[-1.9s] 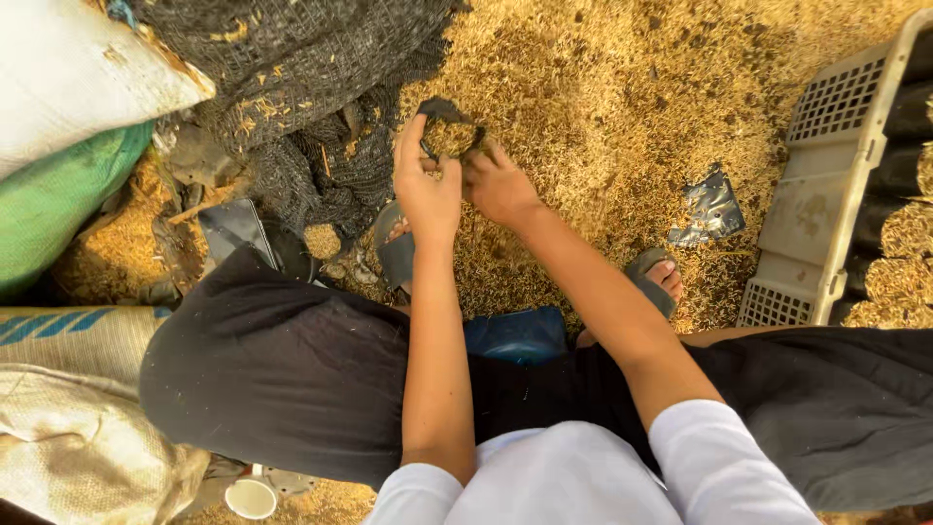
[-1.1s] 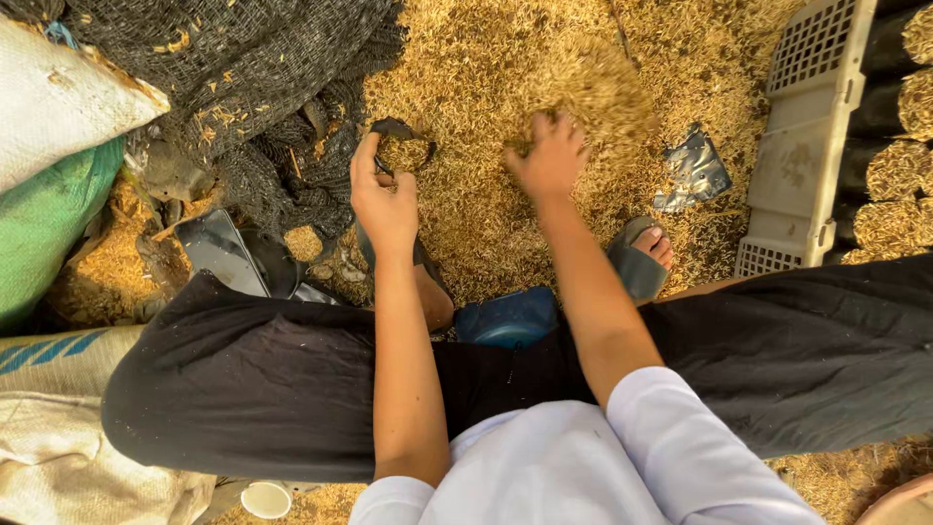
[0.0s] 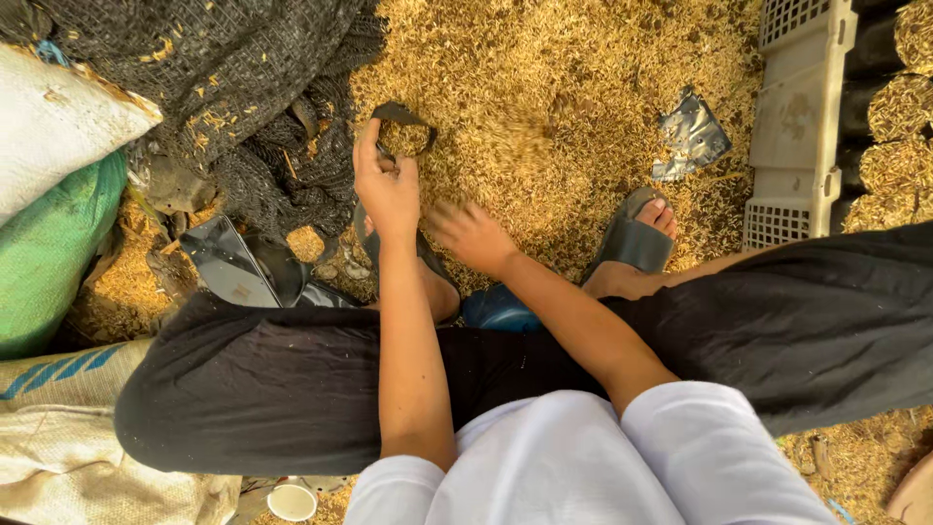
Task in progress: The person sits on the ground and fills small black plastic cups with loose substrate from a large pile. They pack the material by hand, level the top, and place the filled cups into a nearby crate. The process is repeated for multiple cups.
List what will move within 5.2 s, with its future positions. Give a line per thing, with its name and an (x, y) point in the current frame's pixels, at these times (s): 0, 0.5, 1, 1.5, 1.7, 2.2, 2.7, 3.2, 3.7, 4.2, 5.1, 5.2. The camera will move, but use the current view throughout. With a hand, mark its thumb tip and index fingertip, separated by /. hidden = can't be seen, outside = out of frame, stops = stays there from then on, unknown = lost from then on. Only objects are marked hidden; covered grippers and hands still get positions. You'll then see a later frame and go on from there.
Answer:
small black plastic planting cup: (402, 134) (420, 150) (471, 134) (443, 138) (420, 148) (399, 169) (457, 142) (493, 156) (490, 151) (478, 148) (484, 173) (484, 171)
left hand: (401, 158)/(371, 118) (418, 174)/(392, 134) (460, 154)/(444, 113) (436, 155)/(415, 115) (416, 167)/(391, 129) (396, 186)/(370, 153) (452, 159)/(433, 120) (476, 167)/(473, 132) (477, 171)/(464, 130) (463, 159)/(449, 126) (471, 163)/(460, 160) (468, 162)/(459, 161)
right hand: (458, 246)/(431, 218) (471, 119)/(488, 37) (506, 151)/(518, 113) (511, 158)/(560, 153) (489, 112)/(539, 93) (473, 151)/(427, 128) (485, 217)/(468, 165) (521, 152)/(526, 143) (487, 150)/(491, 128) (473, 131)/(471, 117) (508, 179)/(522, 128) (511, 211)/(522, 161)

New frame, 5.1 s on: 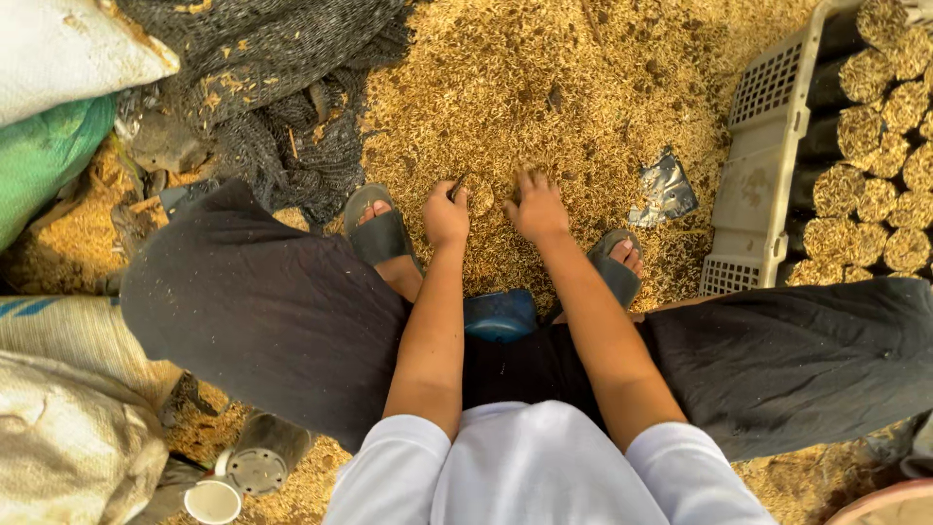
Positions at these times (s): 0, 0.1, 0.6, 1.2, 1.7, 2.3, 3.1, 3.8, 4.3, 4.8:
left hand: (464, 183)/(453, 179) (462, 182)/(452, 180) (492, 173)/(488, 161) (481, 167)/(472, 164) (485, 167)/(487, 163) (476, 189)/(464, 174) (458, 190)/(452, 201) (452, 214)/(411, 205) (461, 239)/(451, 238) (455, 192)/(455, 170)
right hand: (498, 203)/(517, 160) (495, 234)/(512, 190) (495, 186)/(498, 174) (470, 239)/(478, 183) (476, 243)/(472, 189) (520, 228)/(529, 206) (473, 255)/(467, 197) (518, 196)/(541, 188) (468, 229)/(470, 219) (488, 200)/(491, 184)

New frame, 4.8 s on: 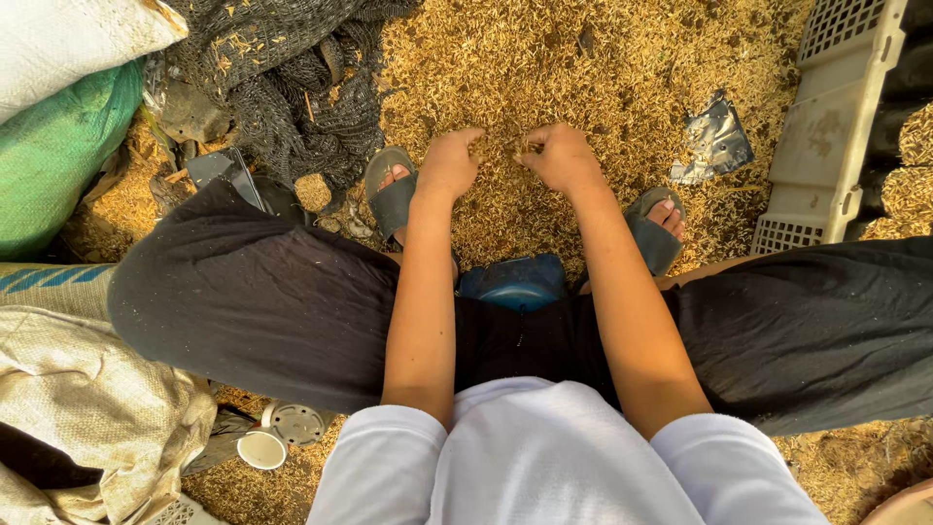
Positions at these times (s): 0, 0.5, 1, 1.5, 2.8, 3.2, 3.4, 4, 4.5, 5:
small black plastic planting cup: (497, 155) (503, 155) (509, 159) (470, 162) (496, 164) (505, 151) (503, 156) (502, 157) (491, 157) (496, 163)
left hand: (482, 151)/(482, 127) (503, 161)/(467, 158) (499, 133)/(477, 127) (449, 138)/(451, 127) (491, 153)/(485, 162) (490, 129)/(490, 116) (481, 137)/(481, 139) (509, 136)/(508, 133) (480, 124)/(477, 137) (494, 152)/(486, 163)
right hand: (517, 159)/(520, 141) (525, 157)/(518, 142) (530, 161)/(541, 142) (477, 186)/(468, 158) (502, 200)/(494, 153) (504, 163)/(524, 160) (508, 168)/(533, 141) (493, 221)/(504, 155) (498, 202)/(502, 144) (509, 202)/(496, 162)

